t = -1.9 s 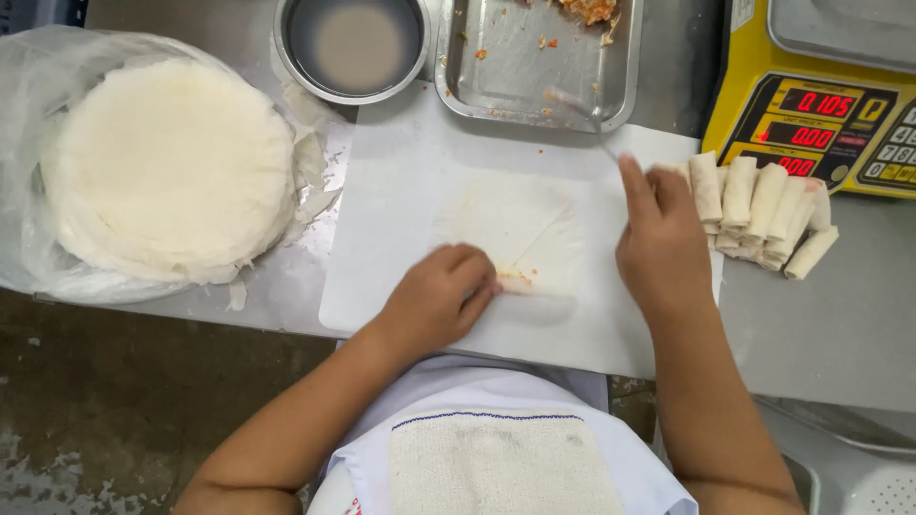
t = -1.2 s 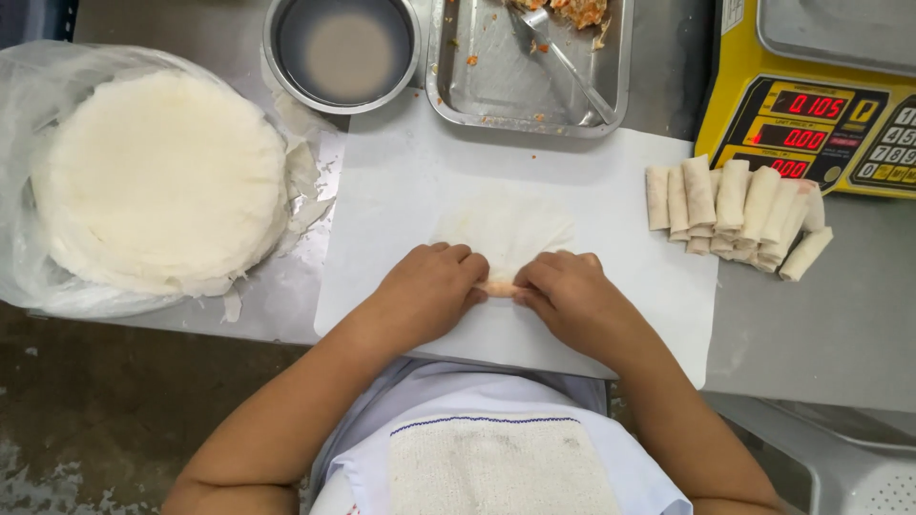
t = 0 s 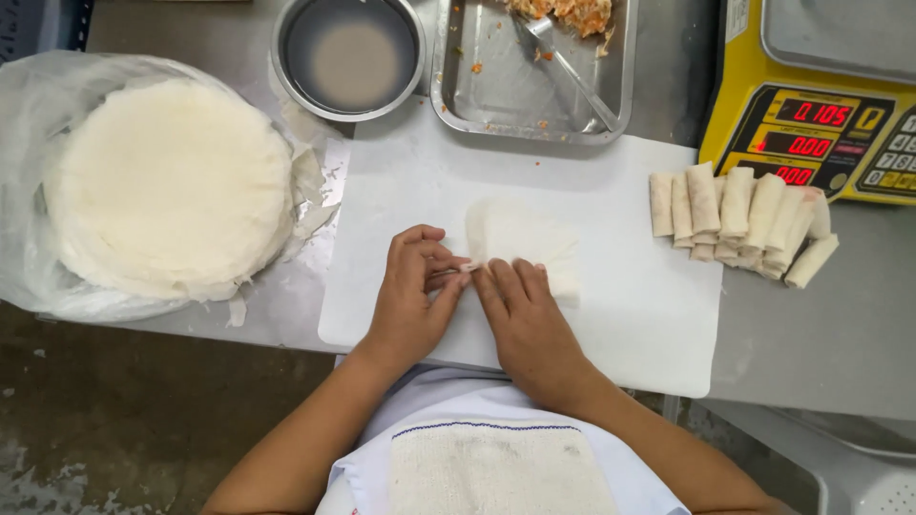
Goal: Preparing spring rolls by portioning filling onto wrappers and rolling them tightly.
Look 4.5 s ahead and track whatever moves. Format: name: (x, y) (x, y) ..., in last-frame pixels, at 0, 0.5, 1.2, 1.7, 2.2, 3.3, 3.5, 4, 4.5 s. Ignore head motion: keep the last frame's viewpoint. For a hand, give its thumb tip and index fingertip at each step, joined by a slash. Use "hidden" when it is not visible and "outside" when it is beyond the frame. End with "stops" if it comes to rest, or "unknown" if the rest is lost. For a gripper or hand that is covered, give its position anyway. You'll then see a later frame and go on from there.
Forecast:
thin spring roll wrapper: (518, 255) (527, 261) (511, 252) (510, 244) (492, 279) (485, 295) (485, 300) stops
left hand: (461, 276)/(445, 261) (490, 287)/(492, 285) (496, 286)/(506, 275) (511, 273)/(515, 260) (484, 309)/(487, 295) (479, 326)/(483, 311) (479, 325)/(484, 308) (480, 331)/(479, 304) (469, 333)/(470, 314)
right hand: (502, 309)/(475, 269) (545, 327)/(530, 283) (518, 295)/(516, 282) (526, 254)/(528, 255) (518, 246)/(514, 202) (568, 273)/(495, 266) (534, 262)/(461, 256) (543, 281)/(475, 259) (550, 299)/(479, 276)

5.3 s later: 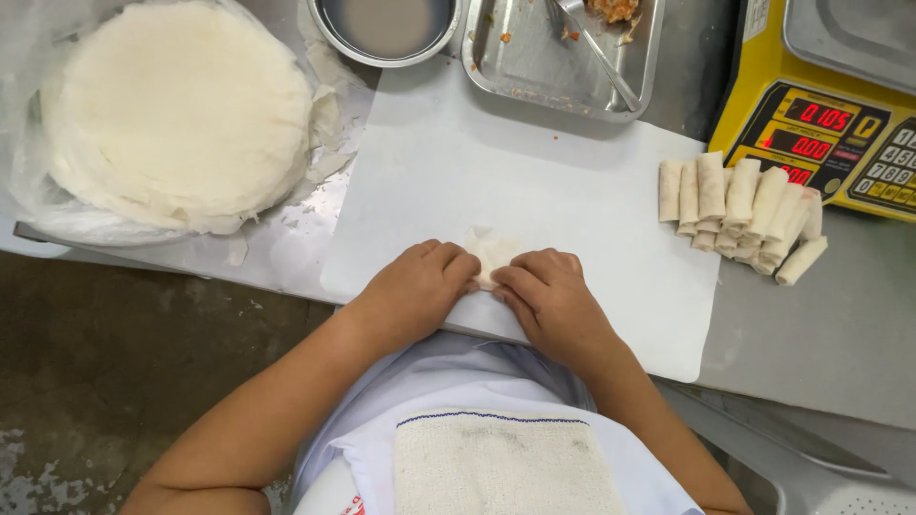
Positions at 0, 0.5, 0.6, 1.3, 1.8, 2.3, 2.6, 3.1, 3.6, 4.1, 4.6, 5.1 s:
thin spring roll wrapper: (488, 263) (491, 261) (487, 260) (493, 253) (497, 240) (492, 227) (509, 298) (825, 250) (816, 238) stops
thin spring roll wrapper: hidden hidden hidden hidden hidden hidden hidden hidden (163, 108) (168, 113) (36, 69) (415, 188)
left hand: (476, 285)/(468, 273) (477, 267)/(470, 263) (475, 274)/(467, 265) (482, 263)/(479, 251) (476, 219)/(474, 218) (484, 236)/(486, 211) (481, 298)/(491, 286) (268, 164)/(268, 143) (243, 123)/(234, 118) (260, 137)/(251, 132) outside (332, 95)/(384, 91)
right hand: (498, 291)/(496, 281) (483, 293)/(473, 254) (491, 291)/(474, 261) (502, 275)/(505, 261) (515, 231)/(514, 232) (504, 225)/(507, 221) (525, 313)/(520, 294) (779, 276)/(788, 267) (792, 267)/(805, 250) (773, 274)/(817, 254) (771, 277)/(812, 257) (616, 192)/(556, 143)

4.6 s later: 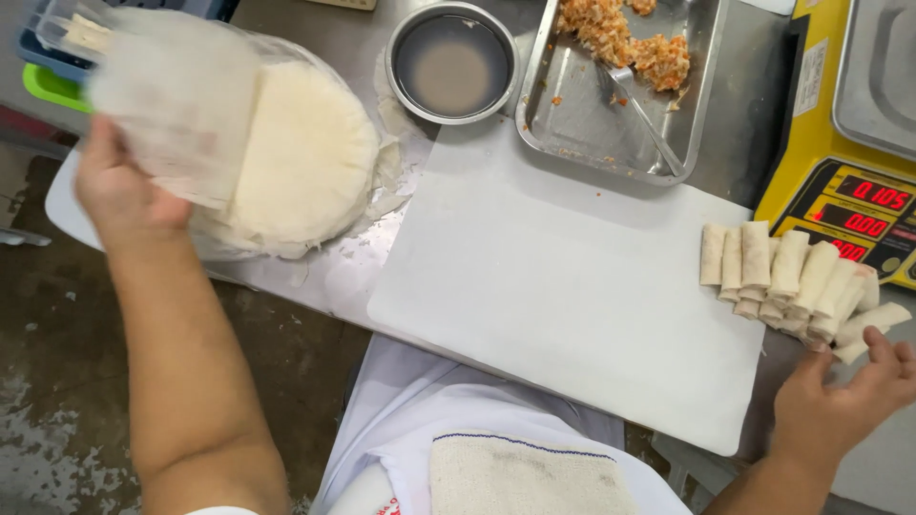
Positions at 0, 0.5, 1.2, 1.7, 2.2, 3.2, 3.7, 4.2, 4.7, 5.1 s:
metal fork: (647, 122) (647, 122) (647, 122) (647, 122) (647, 122) (650, 97) (660, 69) (615, 89) (633, 291) (597, 347)
thin spring roll wrapper: (175, 107) (480, 232) (559, 275) (558, 278) (567, 262) (562, 271) stops
portion of orange vegetable filling: hidden hidden hidden hidden hidden hidden (614, 32) (565, 60) (569, 282) (544, 317)
left hand: (102, 118)/(131, 85) (423, 151)/(463, 147) (525, 340)/(529, 323) (503, 279)/(506, 256) (586, 239)/(609, 232) (523, 361)/(540, 342) (517, 348)/(532, 333) (516, 347)/(529, 336) (514, 321)/(507, 325) (527, 327)/(524, 332)
right hand: (828, 347)/(874, 331) (667, 250)/(610, 199) (671, 268)/(644, 252) (582, 215)/(586, 196) (611, 262)/(620, 163) (673, 135)/(658, 111) (683, 105)/(663, 53) (642, 104)/(616, 90) (669, 323)/(650, 301) (655, 392)/(613, 347)

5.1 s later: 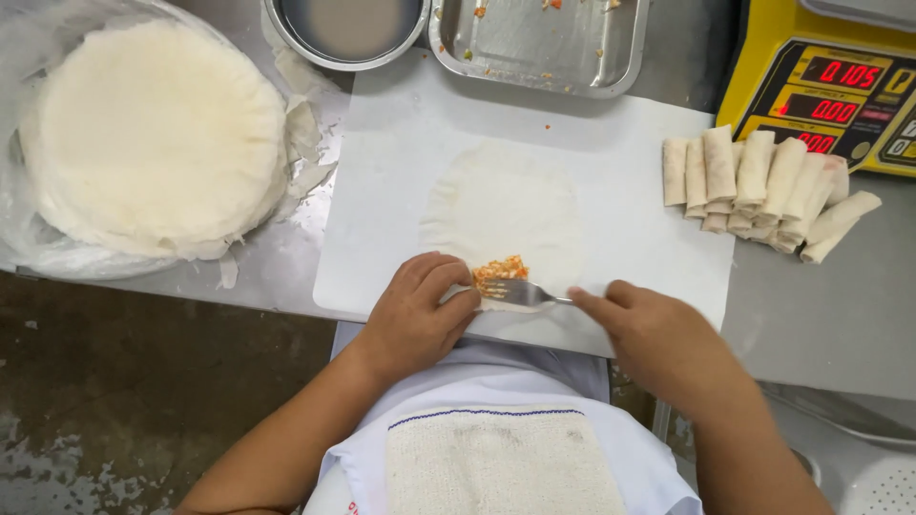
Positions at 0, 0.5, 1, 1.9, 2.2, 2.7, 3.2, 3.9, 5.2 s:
metal fork: (555, 298) (577, 272) (616, 67) (589, 40) stops
thin spring roll wrapper: (501, 226) (501, 226) (504, 212) (502, 220) (501, 212) (502, 210) (514, 207) (504, 199) (497, 200)
portion of orange vegetable filling: (499, 273) (503, 279) (506, 262) (504, 267) (500, 248) (510, 246) (520, 244) hidden hidden
left hand: (474, 294)/(472, 300) (494, 297)/(491, 295) (495, 261)/(487, 255) (471, 277)/(473, 265) (461, 242)/(462, 230) (438, 256)/(425, 251) (486, 256)/(485, 254) (486, 253)/(497, 244) (485, 243)/(482, 223)
right hand: (620, 331)/(574, 292) (637, 294)/(601, 276) (650, 127)/(635, 82) (531, 257)/(534, 263) (546, 227)/(539, 225) (498, 277)/(465, 241) (563, 268)/(543, 238) (516, 271)/(506, 251) (518, 205)/(513, 185)

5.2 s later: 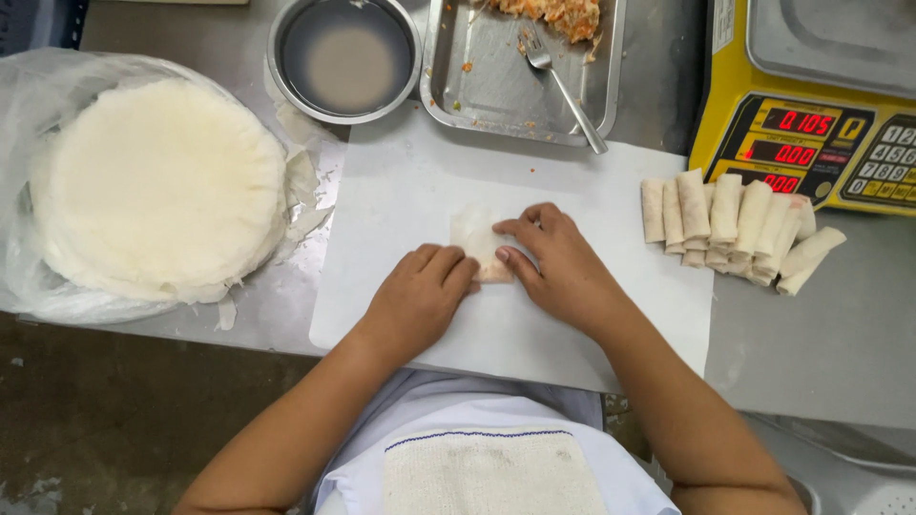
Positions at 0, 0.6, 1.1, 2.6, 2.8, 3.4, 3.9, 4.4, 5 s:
thin spring roll wrapper: (484, 246) (477, 259) (474, 256) (460, 279) (466, 286) (463, 282) (463, 289) (468, 282) (465, 275)
left hand: (474, 284)/(471, 265) (467, 298)/(463, 281) (469, 284)/(464, 269) (452, 300)/(457, 277) (453, 300)/(457, 278) (454, 299)/(459, 279) (448, 303)/(456, 288) (456, 305)/(462, 292) (449, 282)/(450, 270)
right hand: (504, 249)/(500, 228) (499, 253)/(492, 246) (485, 275)/(489, 272) (529, 267)/(467, 234) (505, 269)/(438, 245) (543, 289)/(471, 254) (500, 267)/(430, 251) (546, 298)/(492, 263) (480, 283)/(484, 274)

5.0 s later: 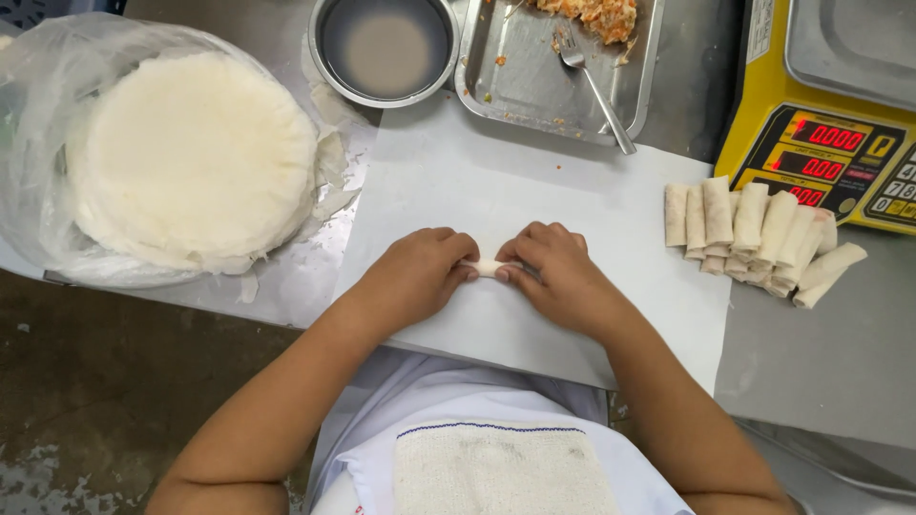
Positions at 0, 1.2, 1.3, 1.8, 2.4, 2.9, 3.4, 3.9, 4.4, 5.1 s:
thin spring roll wrapper: (488, 265) (494, 223) (498, 224) (495, 230) (491, 230) (551, 330) (836, 265) (829, 269) stops
thin spring roll wrapper: (193, 160) (193, 160) (193, 160) (193, 160) (193, 160) (193, 160) (193, 160) (203, 159) (381, 256) (552, 200)
left hand: (469, 272)/(470, 261) (466, 219)/(476, 212) (474, 234)/(484, 216) (470, 237)/(478, 221) (468, 236)/(477, 219) (481, 329)/(501, 295) (266, 199)/(250, 193) (193, 164)/(200, 167) (303, 230)/(314, 251) (487, 149)/(500, 135)
right hand: (499, 275)/(503, 267) (497, 196)/(508, 202) (486, 234)/(493, 214) (488, 243)/(489, 222) (496, 238)/(493, 222) (561, 343)/(543, 319) (799, 286)/(835, 266) (572, 304)/(562, 288) (554, 260)/(503, 226) (587, 210)/(615, 172)

